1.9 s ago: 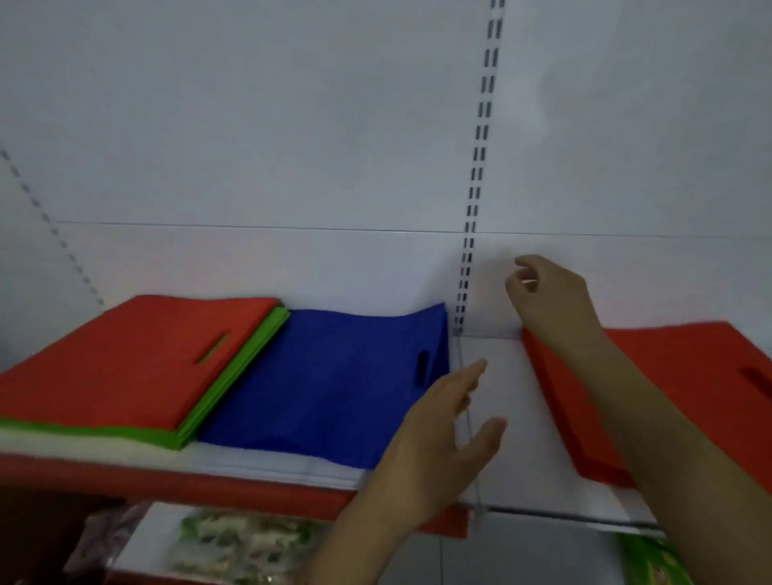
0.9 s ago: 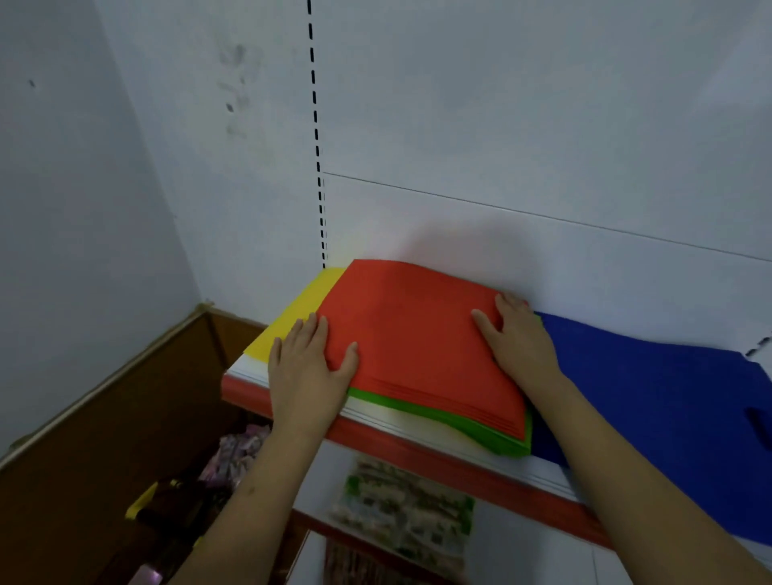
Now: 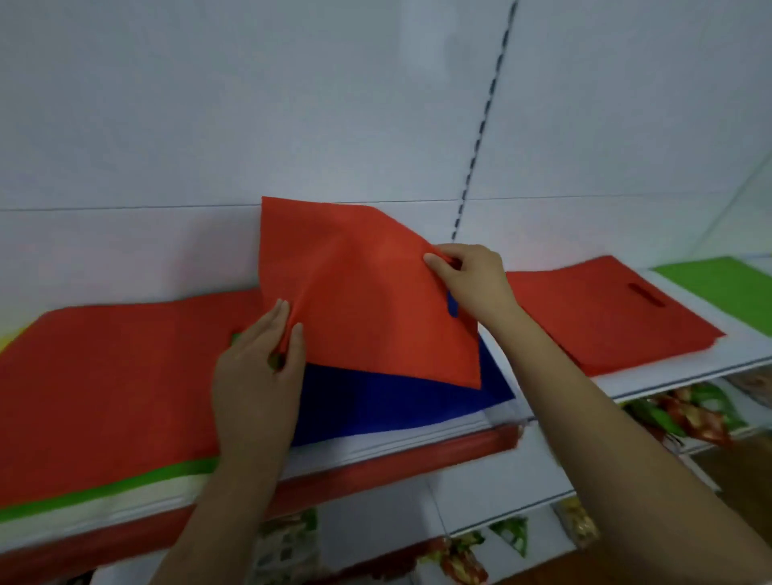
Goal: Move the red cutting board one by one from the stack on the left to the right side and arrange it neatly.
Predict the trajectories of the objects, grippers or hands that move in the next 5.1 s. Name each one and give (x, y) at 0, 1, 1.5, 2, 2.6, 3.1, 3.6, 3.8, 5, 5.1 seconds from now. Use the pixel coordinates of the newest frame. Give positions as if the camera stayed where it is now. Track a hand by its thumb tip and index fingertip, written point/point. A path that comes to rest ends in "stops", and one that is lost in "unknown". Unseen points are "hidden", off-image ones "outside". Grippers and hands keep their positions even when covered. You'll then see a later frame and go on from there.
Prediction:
red flat bag with handle slot: (368, 296) (573, 318) (496, 285) (496, 285) (496, 285) (496, 285) (496, 285) (496, 285) hidden hidden
red flat bag with handle slot: (115, 392) (115, 392) (115, 392) (115, 392) (141, 388) (191, 362) (480, 312) (555, 302) (567, 321) (549, 310)
left hand: (296, 328)/(283, 302) (603, 340)/(577, 310) (564, 311)/(543, 280) (152, 383)/(128, 344) outside (35, 411)/(52, 384) (433, 337)/(418, 316) (541, 321)/(526, 301) (609, 330)/(571, 298) (600, 322)/(563, 288)
right hand: (429, 254)/(423, 258) (627, 274)/(614, 260) (513, 223)/(504, 207) (211, 291)/(222, 255) (203, 323)/(236, 315) (240, 288)/(256, 307) (540, 267)/(541, 282) (617, 263)/(613, 276) (604, 247)/(612, 231) (580, 229)/(584, 209)

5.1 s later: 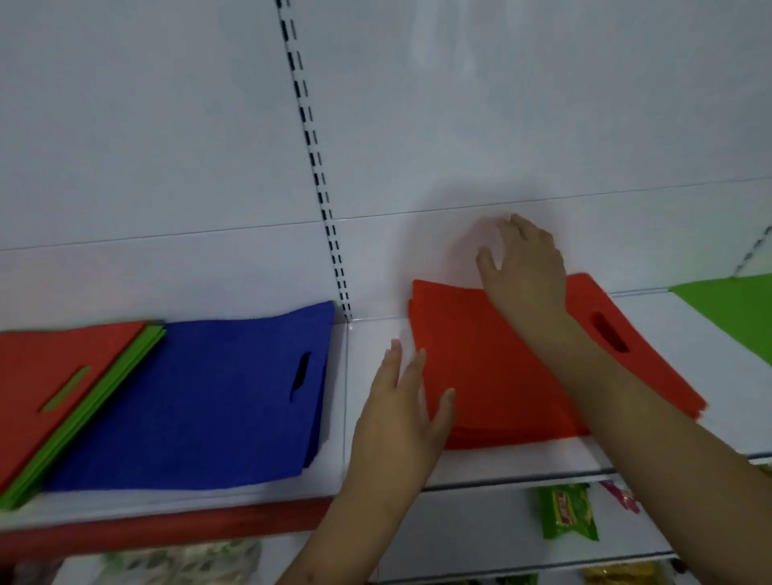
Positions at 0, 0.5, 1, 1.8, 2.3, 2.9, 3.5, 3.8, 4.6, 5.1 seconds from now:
red flat bag with handle slot: (42, 386) (42, 386) (84, 398) (224, 357) (508, 362) (511, 352) (488, 319) stops
red flat bag with handle slot: hidden hidden hidden (38, 390) (38, 390) (38, 390) (38, 390) (38, 390) (82, 360) (253, 327)
left hand: (452, 383)/(422, 333) (59, 393)/(52, 353) outside (14, 404)/(17, 377) (459, 406)/(425, 367) (494, 415)/(448, 360) (85, 467)/(71, 424) outside outside (97, 393)/(92, 380)
right hand: (485, 249)/(501, 221) (115, 281)/(145, 248) (66, 356)/(108, 347) (199, 304)/(226, 314) (572, 290)/(563, 290) (561, 284)/(584, 252) (167, 335)/(204, 284) (18, 381)/(85, 329) (79, 334)/(98, 363) (297, 319)/(295, 293)

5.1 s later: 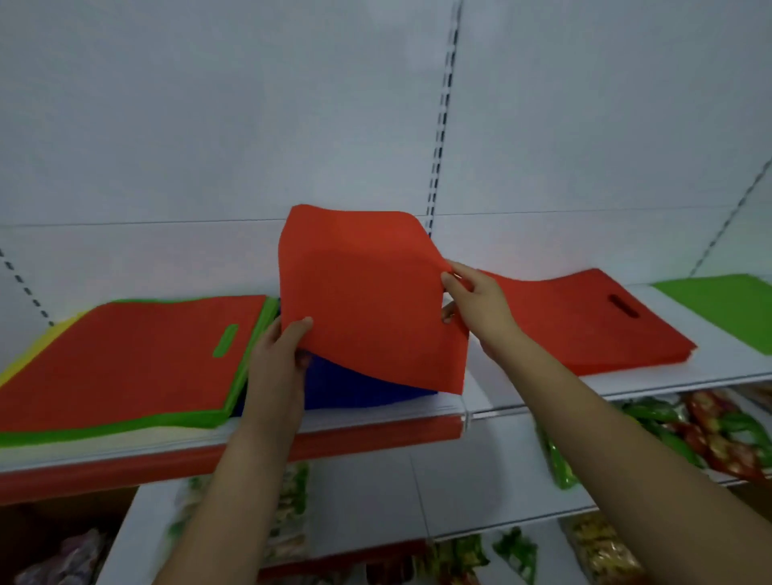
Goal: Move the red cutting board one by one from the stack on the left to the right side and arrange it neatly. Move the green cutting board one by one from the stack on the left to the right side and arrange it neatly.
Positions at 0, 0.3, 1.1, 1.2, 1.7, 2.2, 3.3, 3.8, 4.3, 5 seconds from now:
red flat bag with handle slot: (368, 296) (501, 299) (539, 330) (543, 328) (584, 323) (584, 323) (584, 323) (584, 323) hidden hidden
red flat bag with handle slot: (139, 362) (139, 362) (139, 362) (139, 362) (139, 362) (139, 362) (296, 303) (522, 320) (567, 324) (625, 316)
left hand: (311, 321)/(311, 310) (482, 307)/(453, 282) (547, 342)/(512, 322) (555, 335)/(516, 310) (454, 329)/(422, 298) (119, 385)/(93, 370) (227, 344)/(210, 315) (506, 345)/(476, 318) (552, 355)/(528, 329) (450, 336)/(430, 314)
right hand: (446, 275)/(438, 259) (590, 273)/(583, 263) (601, 287)/(607, 274) (599, 278)/(608, 262) (448, 262)/(452, 239) (213, 310)/(238, 282) (336, 273)/(339, 294) (564, 284)/(567, 274) (598, 294)/(597, 274) (464, 266)/(464, 250)

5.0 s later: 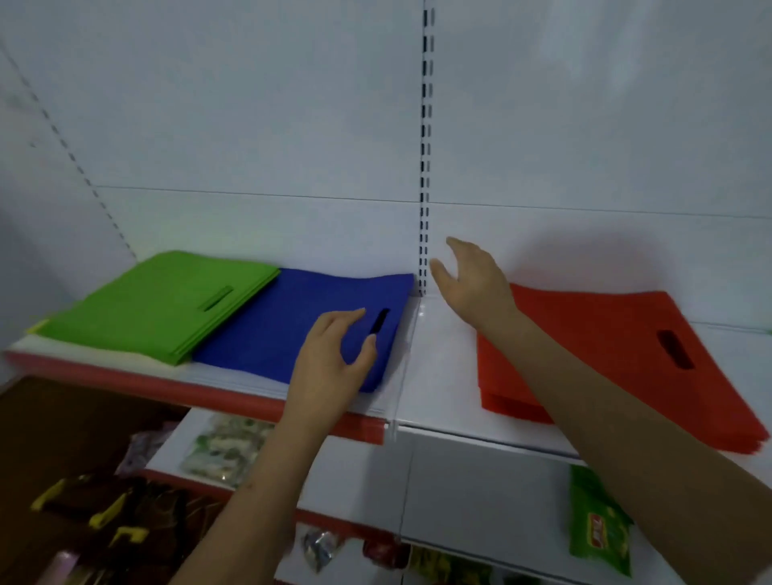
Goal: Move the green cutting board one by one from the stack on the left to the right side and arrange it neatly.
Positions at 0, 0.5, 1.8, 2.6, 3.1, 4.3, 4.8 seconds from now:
green flat bag with handle slot: (163, 304) (163, 304) (437, 289) outside outside hidden hidden
left hand: (372, 336)/(364, 309) (109, 317)/(102, 305) (354, 326)/(352, 303) outside outside (574, 442)/(507, 382) (177, 410)/(135, 376)
right hand: (434, 264)/(452, 246) (216, 275)/(249, 255) (496, 293)/(499, 304) outside outside (526, 283)/(523, 247) (228, 270)/(248, 241)

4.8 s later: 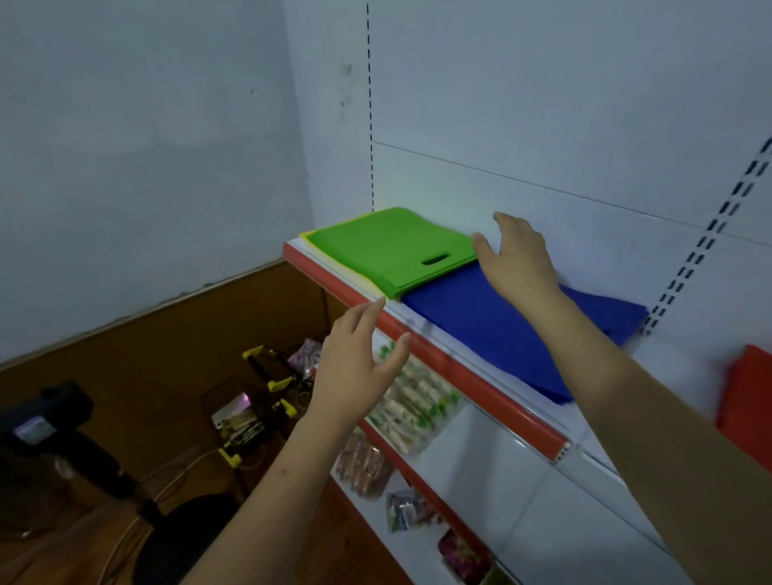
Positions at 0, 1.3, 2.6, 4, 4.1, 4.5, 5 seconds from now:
green flat bag with handle slot: (392, 247) (395, 197) hidden hidden hidden hidden hidden
left hand: (408, 331)/(385, 292) (359, 209)/(362, 186) outside outside outside (536, 426)/(501, 373) (359, 270)/(345, 257)
right hand: (477, 235)/(499, 215) (453, 221)/(445, 240) unknown

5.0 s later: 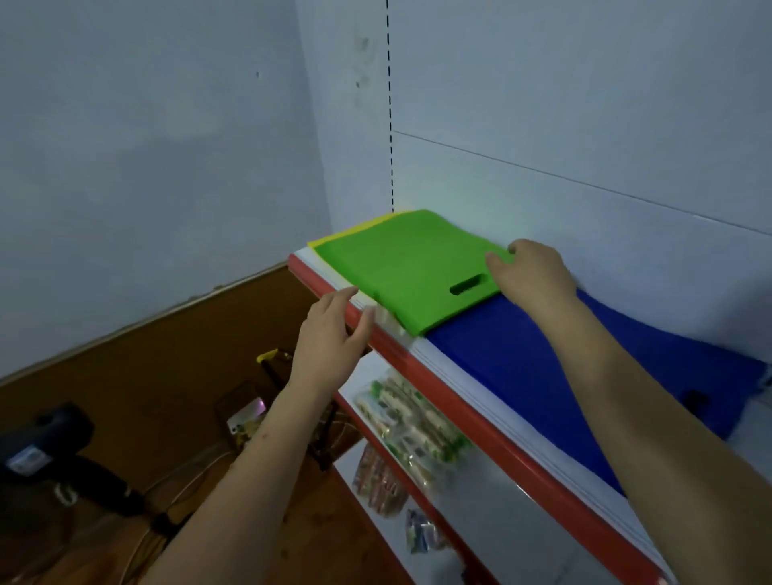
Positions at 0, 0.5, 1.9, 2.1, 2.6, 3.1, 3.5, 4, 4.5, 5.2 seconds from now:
left hand: (372, 306)/(355, 285) (360, 257)/(345, 244) outside unknown
right hand: (492, 251)/(512, 257) (467, 264)/(503, 274) unknown

